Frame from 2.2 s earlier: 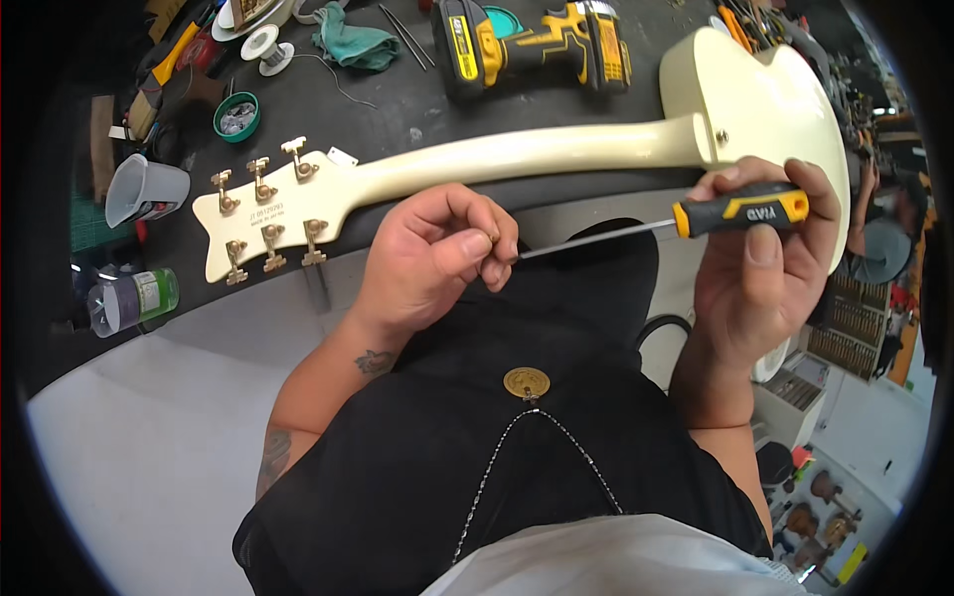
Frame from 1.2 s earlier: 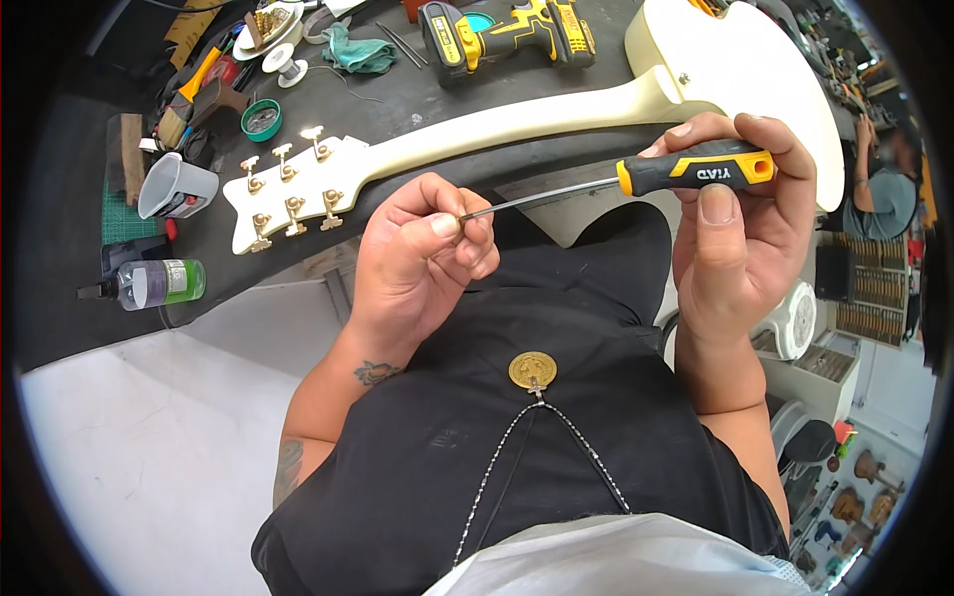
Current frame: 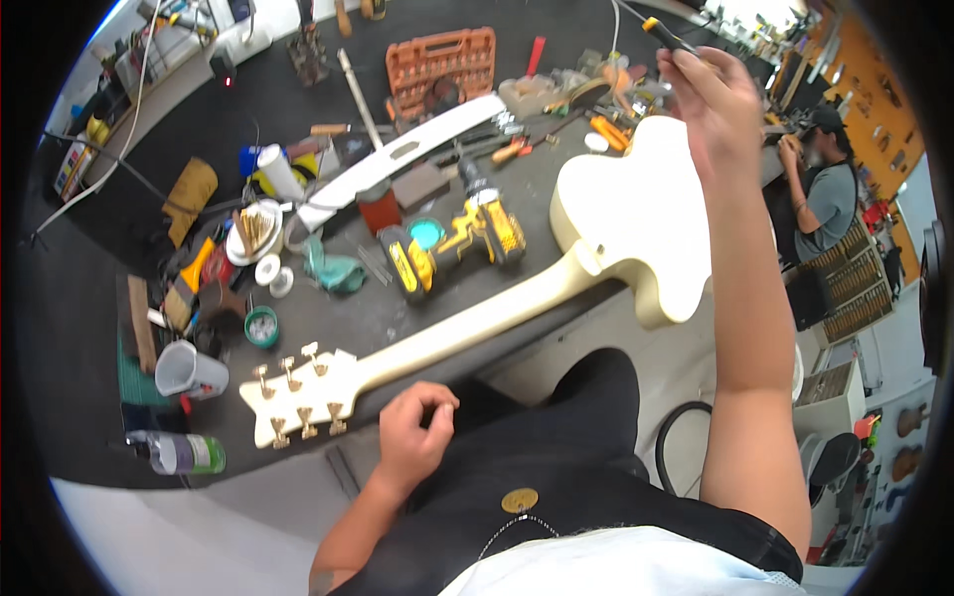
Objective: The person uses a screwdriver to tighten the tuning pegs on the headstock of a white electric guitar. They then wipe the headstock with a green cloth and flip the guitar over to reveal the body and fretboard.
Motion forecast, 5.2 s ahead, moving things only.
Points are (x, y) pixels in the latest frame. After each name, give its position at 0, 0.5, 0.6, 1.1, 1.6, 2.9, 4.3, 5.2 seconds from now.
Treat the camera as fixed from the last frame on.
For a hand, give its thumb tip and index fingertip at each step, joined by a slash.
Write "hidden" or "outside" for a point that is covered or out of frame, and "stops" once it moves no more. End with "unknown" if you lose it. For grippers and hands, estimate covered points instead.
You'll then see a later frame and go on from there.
black and yellow screwdriver: (662, 34) outside outside hidden hidden hidden hidden hidden
left hand: (450, 405)/(448, 405) (462, 391)/(460, 382) (461, 395)/(459, 390) (462, 404)/(459, 402) (465, 407)/(461, 405) (439, 401)/(439, 393) (465, 385)/(461, 382) (355, 405)/(347, 389)
right hand: (687, 54)/(691, 45) outside outside outside outside (652, 131)/(655, 125) (721, 152)/(706, 131) (487, 361)/(448, 353)

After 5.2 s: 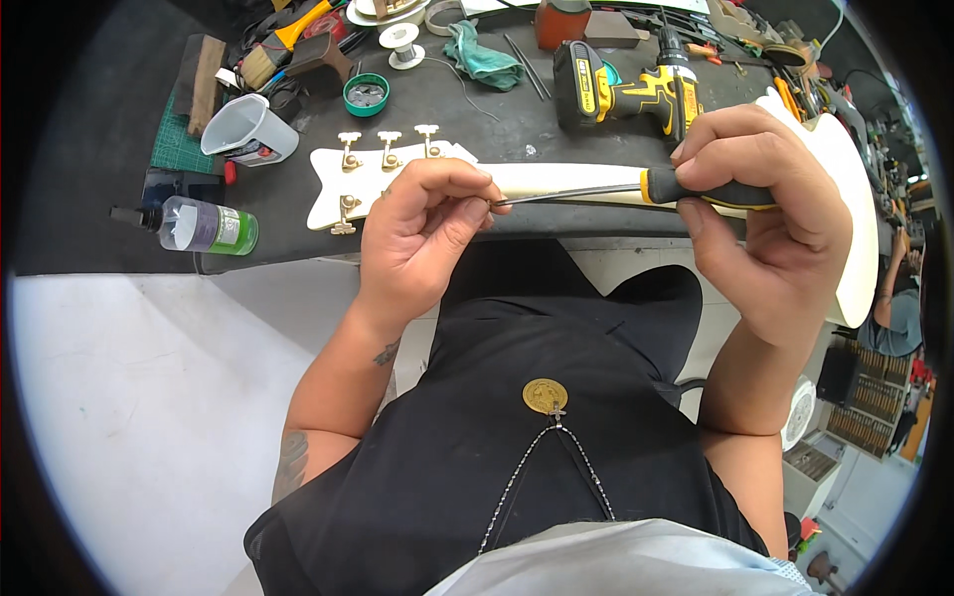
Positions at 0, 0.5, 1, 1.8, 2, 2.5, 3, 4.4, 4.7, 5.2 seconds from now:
dark grey and yellow screwdriver: (663, 185) (654, 176) (473, 66) (452, 62) (442, 64) (452, 87) (442, 96) (458, 87) (459, 89) (455, 94)
left hand: (477, 207)/(479, 182) (480, 203)/(486, 180) (440, 141)/(446, 116) (435, 138)/(442, 126) (439, 142)/(447, 129) (458, 139)/(451, 139) (447, 146)/(443, 146) (454, 130)/(453, 138) stops
right hand: (707, 220)/(697, 184) (694, 203)/(690, 166) (518, 62)/(508, 27) (482, 90)/(481, 74) (494, 99)/(489, 87) (519, 57)/(514, 54) (452, 70)/(475, 42) (473, 71)/(491, 46) (482, 82)/(486, 45) (505, 60)/(504, 43)

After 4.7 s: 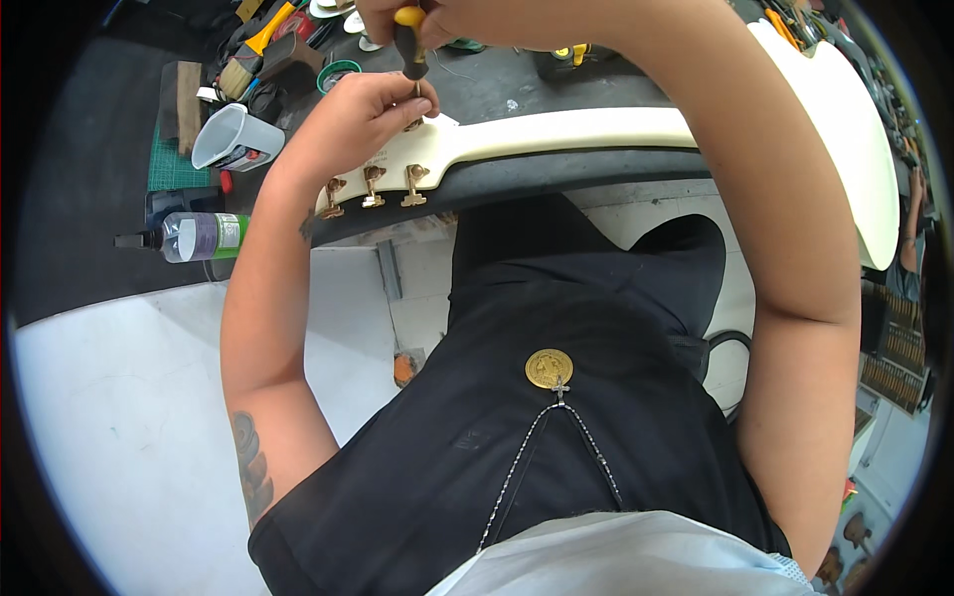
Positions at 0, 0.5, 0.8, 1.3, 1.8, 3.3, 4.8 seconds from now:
dark grey and yellow screwdriver: (413, 58) (413, 64) (411, 64) (411, 66) hidden (203, 136) (231, 122)
left hand: (422, 105)/(419, 112) (423, 105)/(423, 111) (421, 108)/(421, 111) (419, 109)/(422, 115) (409, 115)/(417, 114) (301, 120)/(314, 114) (369, 102)/(402, 80)
right hand: (416, 43)/(418, 8) (447, 19)/(446, 3) (418, 41)/(431, 17) (448, 28)/(446, 21) (419, 81)/(430, 67) (725, 13)/(722, 9) (741, 29)/(693, 25)

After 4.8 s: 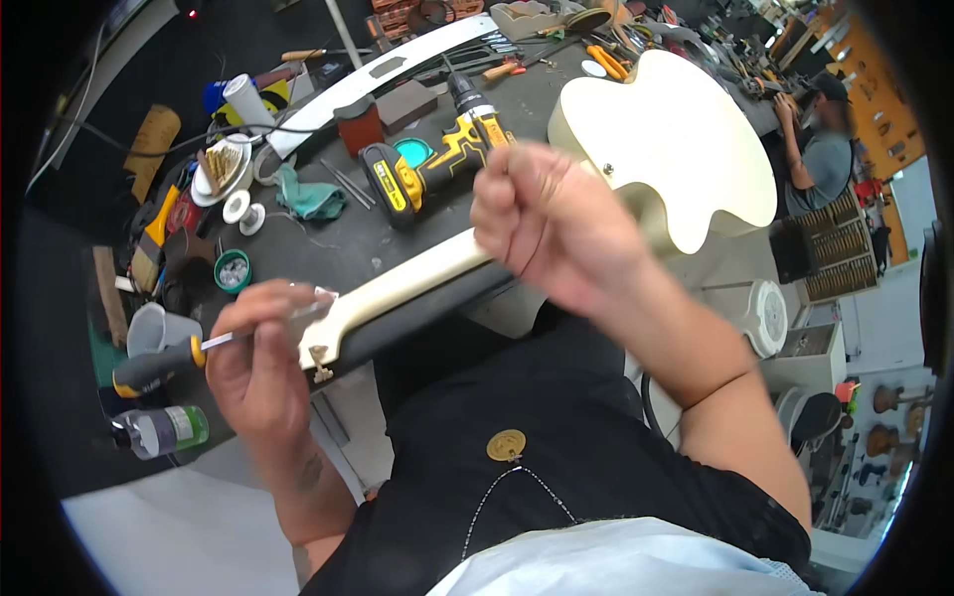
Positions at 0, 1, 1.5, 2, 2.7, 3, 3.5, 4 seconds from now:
dark grey and yellow screwdriver: (176, 359) (244, 352) (196, 263) (251, 253) (243, 283) (254, 278) (258, 277) (258, 262)
small metal screw: hidden (398, 283) (270, 307) hidden hidden hidden hidden hidden
left hand: (267, 326)/(284, 301) (357, 308)/(348, 296) (249, 290)/(252, 285) (276, 298)/(277, 298) (277, 311)/(276, 310) (280, 308)/(280, 302) stops
right hand: (532, 149)/(490, 166) (416, 273)/(407, 267) (356, 246)/(358, 257) (344, 255)/(351, 257) (238, 241)/(243, 225) (251, 242)/(243, 234) (257, 233)/(257, 216) (222, 295)/(225, 258)

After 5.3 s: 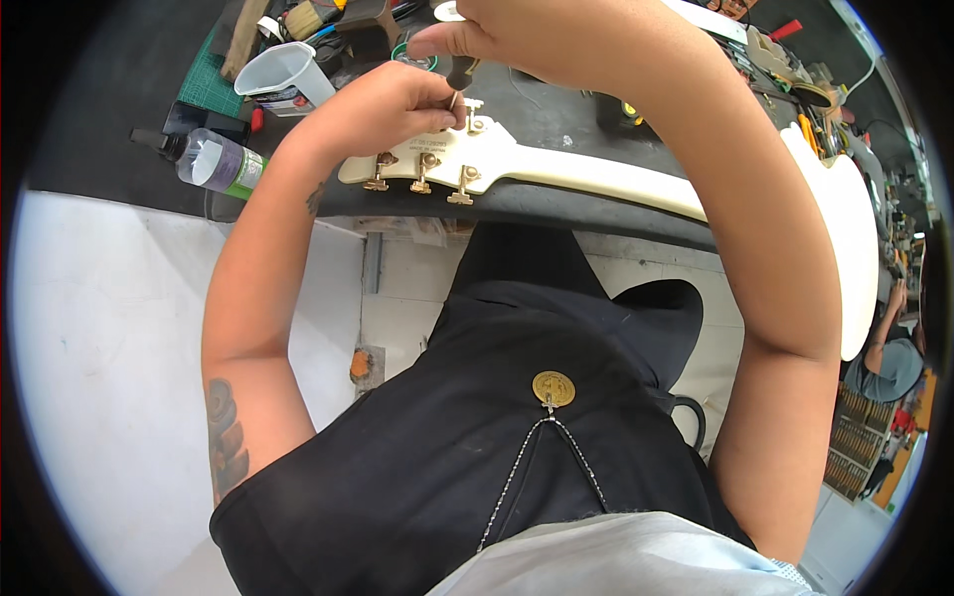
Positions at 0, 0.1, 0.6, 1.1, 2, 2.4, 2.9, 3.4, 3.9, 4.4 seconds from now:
dark grey and yellow screwdriver: (461, 74) (460, 66) (470, 68) (462, 80) (393, 96) (357, 86) (339, 55) (311, 49) (441, 29) (518, 66)
small metal screw: hidden hidden hidden hidden hidden hidden hidden hidden (730, 167) (666, 175)
left hand: (448, 123)/(454, 117) (450, 124)/(458, 119) (456, 124)/(464, 119) (451, 127)/(457, 121) (429, 138)/(434, 132) (422, 133)/(433, 126) (417, 105)/(424, 98) (409, 99)/(417, 88) (557, 105)/(553, 73) (645, 149)/(644, 125)
right hand: (507, 40)/(520, 32) (459, 38)/(489, 31) (472, 74)/(506, 49) (504, 66)/(518, 53) (634, 22)/(650, 28) (793, 138)/(796, 137) (775, 131)/(779, 133) (793, 91)/(793, 90) (745, 172)/(725, 159) (692, 189)/(678, 179)

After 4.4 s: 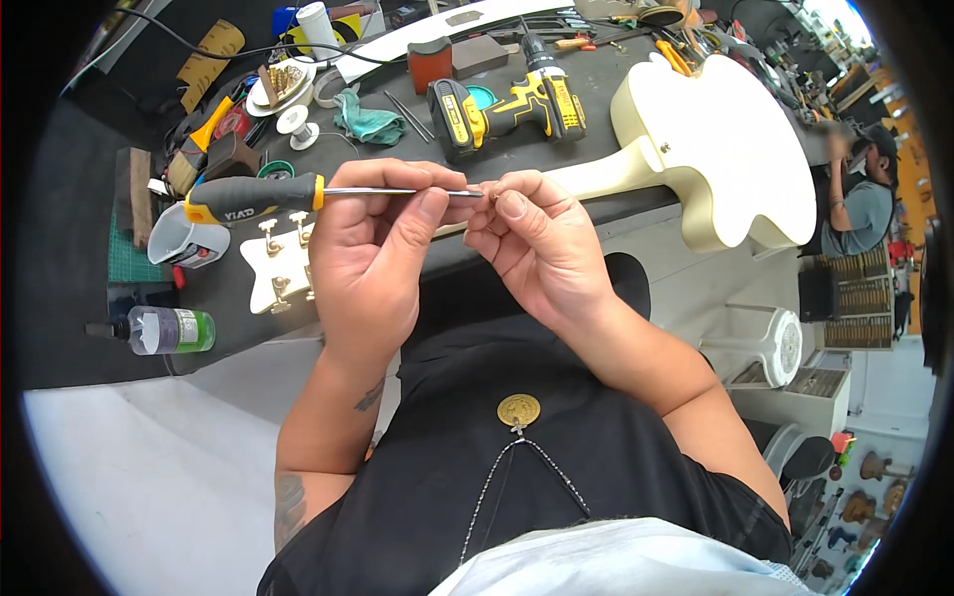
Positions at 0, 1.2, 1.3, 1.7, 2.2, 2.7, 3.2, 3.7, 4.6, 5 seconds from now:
dark grey and yellow screwdriver: (295, 194) (279, 206) (224, 189) (243, 177) (257, 170) (268, 179) (257, 198) (232, 190) (204, 238) (240, 55)
small metal screw: (486, 194) (405, 216) (331, 211) hidden hidden hidden hidden hidden hidden hidden
left hand: (432, 194)/(424, 173) (374, 214)/(371, 204) (311, 208)/(310, 202) (273, 227)/(275, 223) (276, 227)/(275, 223) (279, 231)/(278, 226) (280, 235)/(281, 230) (271, 247)/(271, 241) (262, 263)/(257, 254) (298, 94)/(291, 91)
right hand: (516, 192)/(501, 190) (426, 217)/(430, 204) (418, 204)/(419, 196) (397, 162)/(398, 173) (369, 159)/(375, 167) (262, 184)/(226, 160) (240, 186)/(254, 141) (260, 171)/(242, 138) (658, 25)/(660, 25) (638, 69)/(626, 63)

